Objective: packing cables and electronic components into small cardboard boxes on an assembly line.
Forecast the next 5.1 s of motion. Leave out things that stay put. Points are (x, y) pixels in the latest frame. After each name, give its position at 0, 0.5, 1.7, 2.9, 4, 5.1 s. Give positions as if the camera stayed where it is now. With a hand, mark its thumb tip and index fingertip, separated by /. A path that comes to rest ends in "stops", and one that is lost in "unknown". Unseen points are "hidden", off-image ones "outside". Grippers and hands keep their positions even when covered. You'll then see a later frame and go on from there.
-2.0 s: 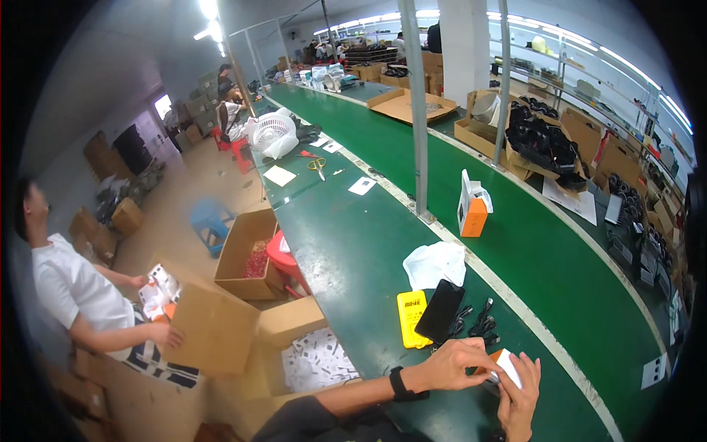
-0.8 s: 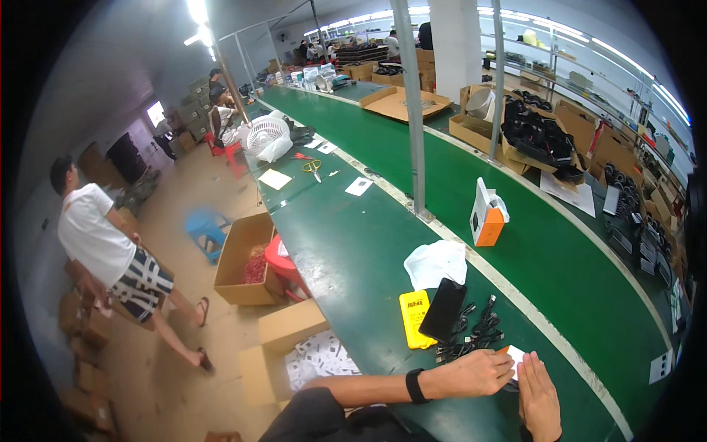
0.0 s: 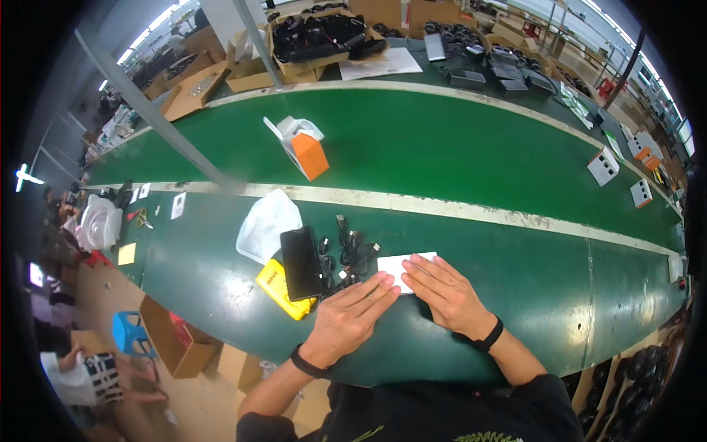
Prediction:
small white and orange box: (405, 272) (385, 297) (533, 192) stops
small white and orange box: (304, 151) (304, 151) (376, 339) (359, 334) (350, 324) (351, 323)
coiled black USB cable: hidden hidden (380, 253) (414, 356) (362, 311) hidden
left hand: (377, 303)/(397, 289) (380, 301)/(396, 289) (370, 362)/(363, 285) (356, 367)/(369, 358) (349, 323)/(315, 286) (356, 343)/(360, 330)
right hand: (432, 292)/(409, 274) (427, 291)/(414, 270) (393, 275)/(384, 265) (402, 378)/(388, 373) (382, 336)/(388, 308) (391, 332)/(383, 322)

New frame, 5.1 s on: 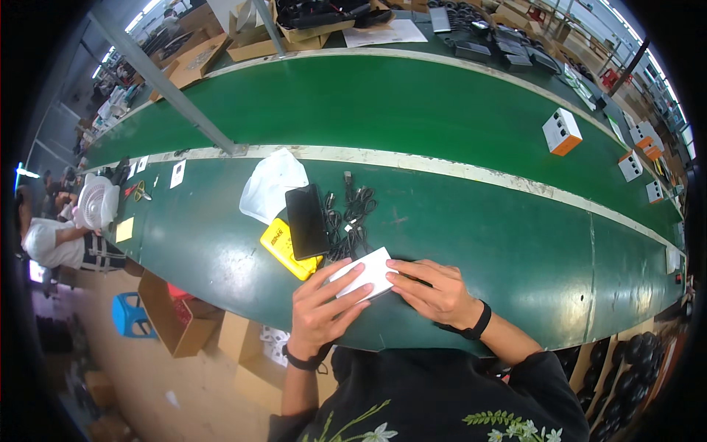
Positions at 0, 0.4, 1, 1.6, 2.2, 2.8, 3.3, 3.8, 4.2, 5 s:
small white and orange box: (363, 276) (373, 271) (342, 266) (301, 348) (503, 89) (525, 74) stops
left hand: (367, 301)/(372, 286) (363, 311)/(376, 289) (354, 302)/(349, 293) (372, 309)/(374, 285) (399, 317)/(407, 290) (162, 173)/(119, 157) (447, 267)/(451, 215) (452, 170)/(454, 162) (436, 162)/(436, 149) (421, 160)/(422, 150)
right hand: (403, 289)/(395, 276) (404, 291)/(386, 281) (393, 295)/(362, 280) (403, 303)/(383, 284) (479, 123)/(496, 93) (421, 240)/(422, 202) (424, 236)/(420, 201) (434, 219)/(433, 207) (444, 170)/(436, 176) (423, 162)/(416, 164)

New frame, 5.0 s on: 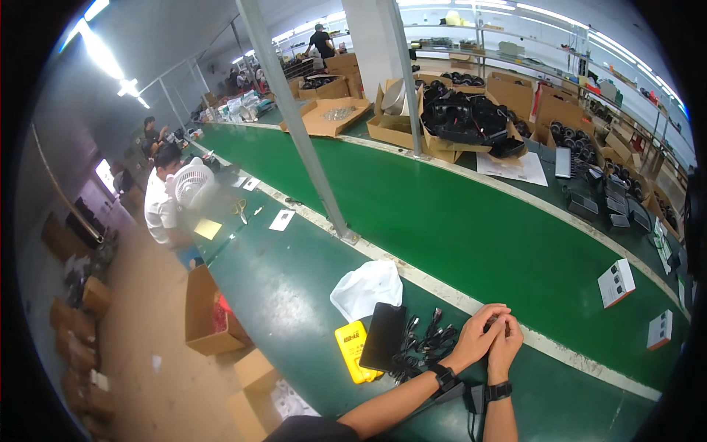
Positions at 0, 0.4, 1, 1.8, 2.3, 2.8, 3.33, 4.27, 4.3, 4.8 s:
right hand: (505, 318)/(499, 317) (506, 317)/(510, 309) (512, 318)/(514, 311) (504, 322)/(504, 315) stops

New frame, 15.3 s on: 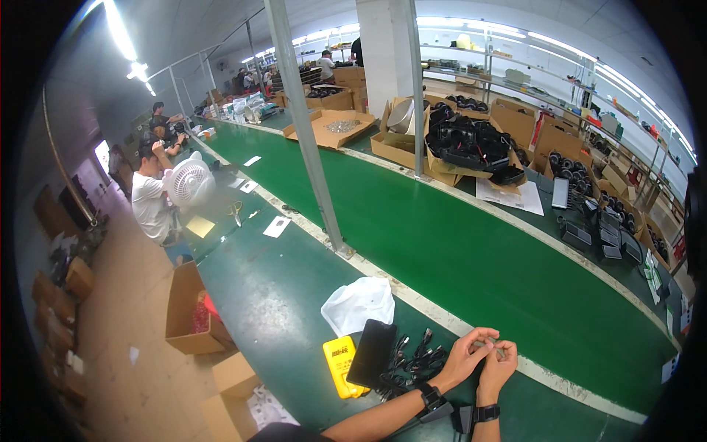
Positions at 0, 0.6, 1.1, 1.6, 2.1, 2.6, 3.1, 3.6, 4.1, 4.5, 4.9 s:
black smartphone: (371, 355) (371, 355) (371, 355) (371, 355) (371, 355) (385, 348) (384, 345) (375, 342) (375, 348) (361, 346) (363, 349)
left hand: (493, 344)/(498, 334) (494, 346)/(498, 335) (496, 347)/(499, 331) (495, 345)/(499, 331) (494, 338)/(497, 327) (401, 354)/(390, 326) (401, 353)/(376, 312) (392, 351)/(363, 309) (392, 355)/(365, 312) (380, 350)/(352, 314) (371, 343)/(364, 325)
right hand: (494, 346)/(499, 346) (493, 345)/(499, 347) (492, 344)/(497, 347) (495, 346)/(500, 348) (496, 341)/(497, 339) (496, 337)/(494, 334) (494, 337)/(493, 335) (485, 339)/(485, 333) stops

